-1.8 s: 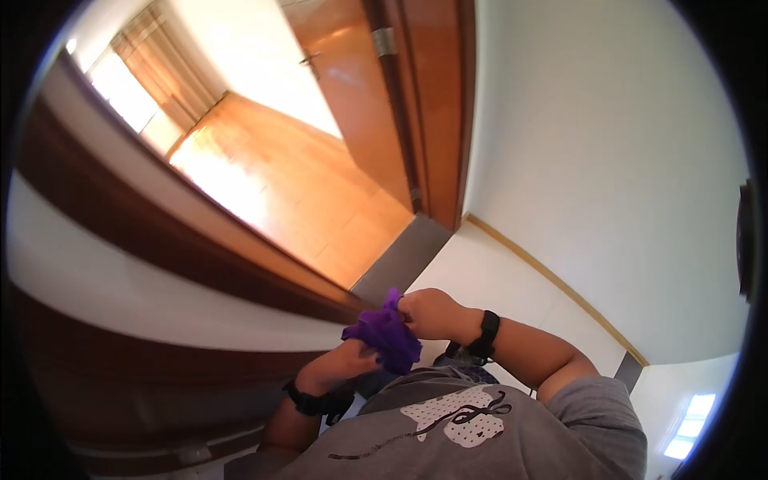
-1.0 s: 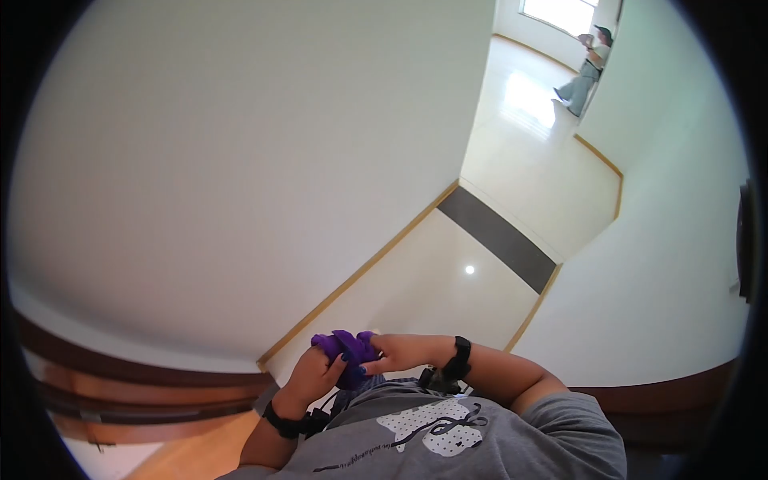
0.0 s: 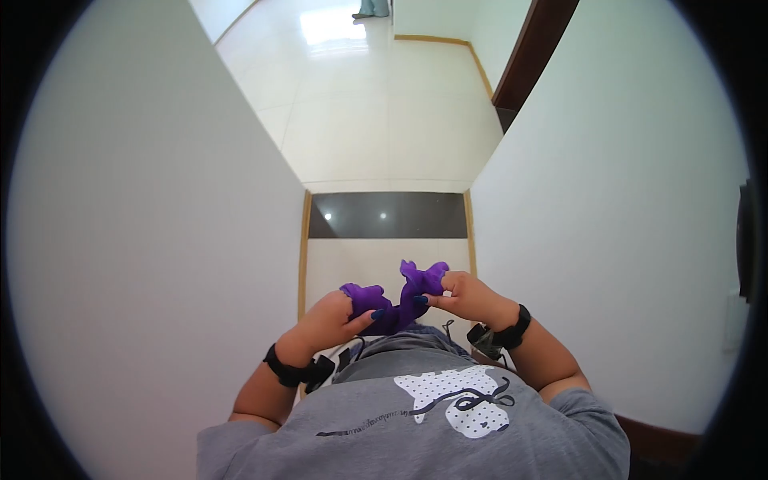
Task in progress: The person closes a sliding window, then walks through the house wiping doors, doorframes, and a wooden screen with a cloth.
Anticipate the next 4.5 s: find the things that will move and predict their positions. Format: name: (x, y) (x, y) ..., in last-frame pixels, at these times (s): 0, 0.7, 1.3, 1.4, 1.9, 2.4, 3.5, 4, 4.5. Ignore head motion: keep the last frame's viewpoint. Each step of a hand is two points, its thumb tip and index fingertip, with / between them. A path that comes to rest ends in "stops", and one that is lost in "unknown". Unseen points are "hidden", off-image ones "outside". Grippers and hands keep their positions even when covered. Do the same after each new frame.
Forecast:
purple cloth: (398, 305) (416, 76) (460, 26) (468, 25) (507, 34) (528, 15) outside outside outside
left hand: (375, 315)/(383, 299) (400, 101)/(407, 93) (449, 28)/(445, 33) (456, 25)/(453, 29) (500, 26)/(499, 31) (520, 8)/(523, 12) outside outside outside
right hand: (424, 300)/(442, 299) (418, 80)/(421, 85) (467, 27)/(470, 33) (474, 26)/(475, 32) (510, 38)/(506, 41) (529, 18)/(527, 21) (562, 3)/(560, 3) (554, 3)/(552, 3) (551, 2)/(549, 2)

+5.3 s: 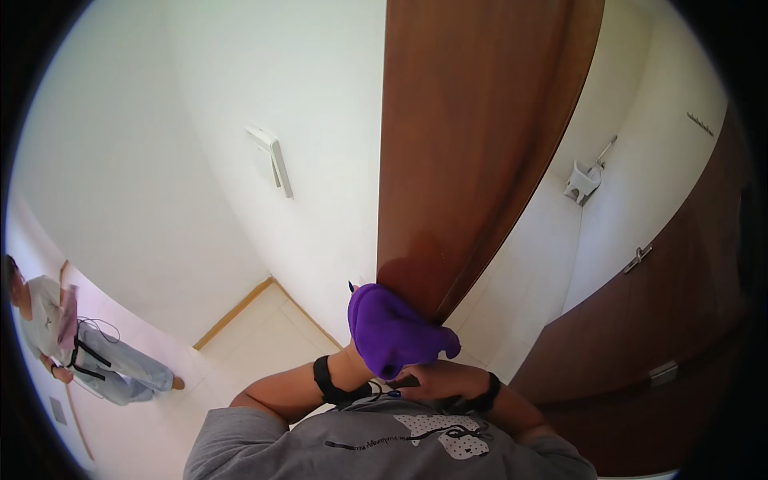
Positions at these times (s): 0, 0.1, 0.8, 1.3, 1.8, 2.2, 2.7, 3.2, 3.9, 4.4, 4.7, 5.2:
purple cloth: (394, 332) (399, 332) (516, 261) (522, 214) (416, 340) (479, 280) (467, 300) (466, 347) (626, 452) (644, 455) (693, 363) (714, 327)
left hand: (425, 348)/(437, 326) (424, 343)/(438, 321) (466, 335)/(482, 302) (443, 336)/(462, 324) (436, 360)/(451, 352) (461, 341)/(475, 315) (430, 367)/(448, 356) (439, 393)/(458, 380) (603, 461)/(629, 446) (619, 453)/(645, 446) (668, 371)/(692, 349) (697, 328)/(714, 309)
right hand: (401, 393)/(393, 375) (400, 387)/(389, 366) (522, 303)/(496, 247) (513, 219)/(502, 202) (427, 344)/(429, 307) (484, 269)/(467, 261) (455, 287)/(455, 269) (465, 361)/(468, 347) (618, 456)/(623, 453) (635, 454)/(635, 453) (682, 364)/(688, 362) (699, 332)/(700, 338)

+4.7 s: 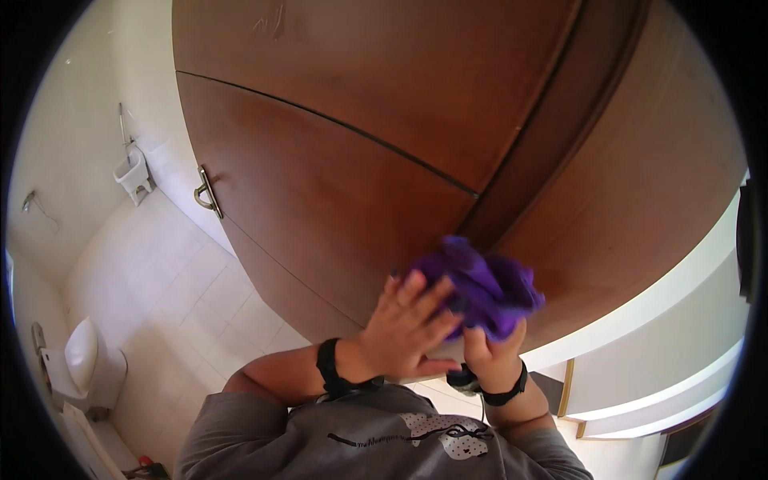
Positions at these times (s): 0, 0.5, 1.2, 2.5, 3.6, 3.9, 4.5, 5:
purple cloth: (478, 288) (454, 203) (364, 211) (586, 217) (552, 267) (601, 300) (622, 336) (607, 333)
left hand: (457, 367)/(460, 308) (425, 281)/(414, 183) (346, 240)/(325, 184) (573, 255)/(588, 201) (552, 297)/(558, 251) (589, 338)/(608, 300) (615, 358)/(628, 327) (597, 351)/(604, 332)
right hand: (461, 318)/(466, 297) (425, 252)/(445, 256) (350, 282)/(369, 271) (567, 303)/(620, 245) (545, 336)/(577, 309) (568, 357)/(603, 333) (580, 360)/(611, 335) (597, 359)/(605, 338)

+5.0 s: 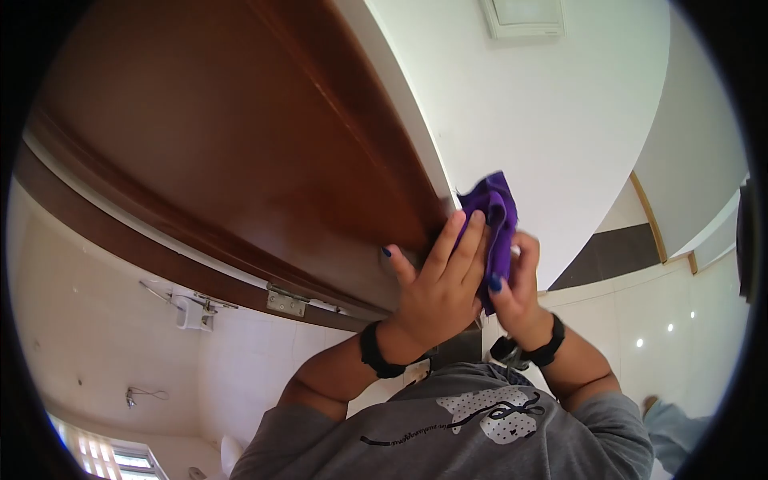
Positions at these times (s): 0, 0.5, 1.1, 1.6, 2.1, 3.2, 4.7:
purple cloth: (492, 228) (485, 275) (443, 276) (389, 281) (326, 287) (404, 287) (253, 323)
left hand: (478, 269)/(478, 233) (481, 294)/(483, 272) (451, 356)/(444, 334) (409, 321)/(411, 298) (353, 316)/(355, 301) (375, 300)/(400, 288) (246, 337)/(259, 345)
right hand: (486, 280)/(502, 233) (482, 280)/(476, 263) (440, 283)/(430, 274) (362, 316)/(353, 294) (287, 311)/(310, 315) (394, 297)/(407, 302) (245, 331)/(249, 332)

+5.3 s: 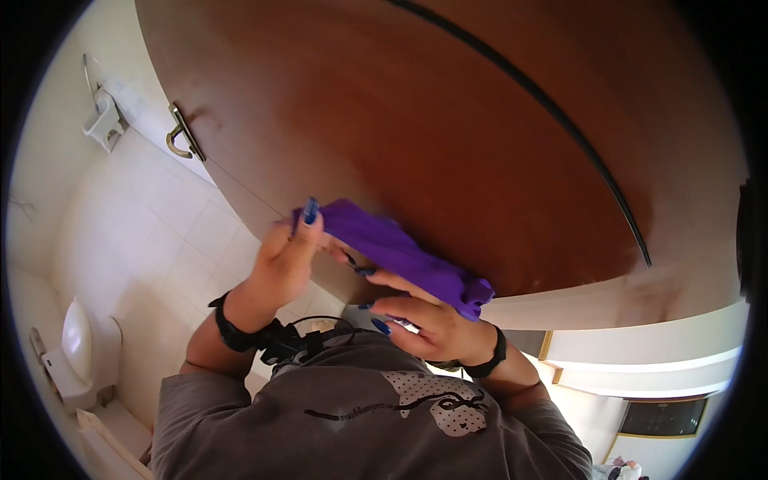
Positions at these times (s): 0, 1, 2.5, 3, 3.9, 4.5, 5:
purple cloth: (394, 252) (423, 288) (553, 448) (576, 417) (585, 464) (603, 449) (612, 457)
left hand: (305, 213)/(332, 242) (424, 301)/(425, 282) (550, 448)/(561, 451) (577, 419)/(582, 416) (590, 460)/(591, 461) (607, 448)/(608, 448) (615, 457)/(615, 458)
right hand: (393, 327)/(376, 310) (406, 324)/(397, 301) (539, 446)/(543, 441) (594, 437)/(598, 429) outside (634, 462)/(643, 460) (608, 456)/(606, 457)

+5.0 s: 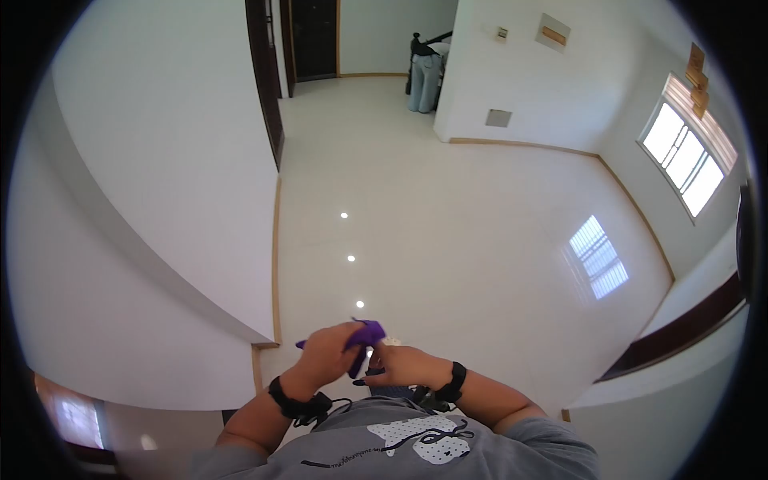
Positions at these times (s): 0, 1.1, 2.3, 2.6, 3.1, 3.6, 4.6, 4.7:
purple cloth: (365, 340) (304, 114) (294, 66) (301, 70) (288, 54) (273, 44) stops
left hand: (359, 346)/(365, 329) (302, 127)/(302, 129) (282, 73)/(282, 77) (281, 74)/(281, 77) (276, 54)/(274, 58) (269, 48)/(262, 44) stops
right hand: (364, 381)/(369, 348) (307, 102)/(311, 111) (305, 57)/(305, 61) (317, 64)/(316, 66) (305, 50)/(302, 53) (288, 41)/(285, 43) (271, 45)/(267, 44) (270, 44)/(266, 44)

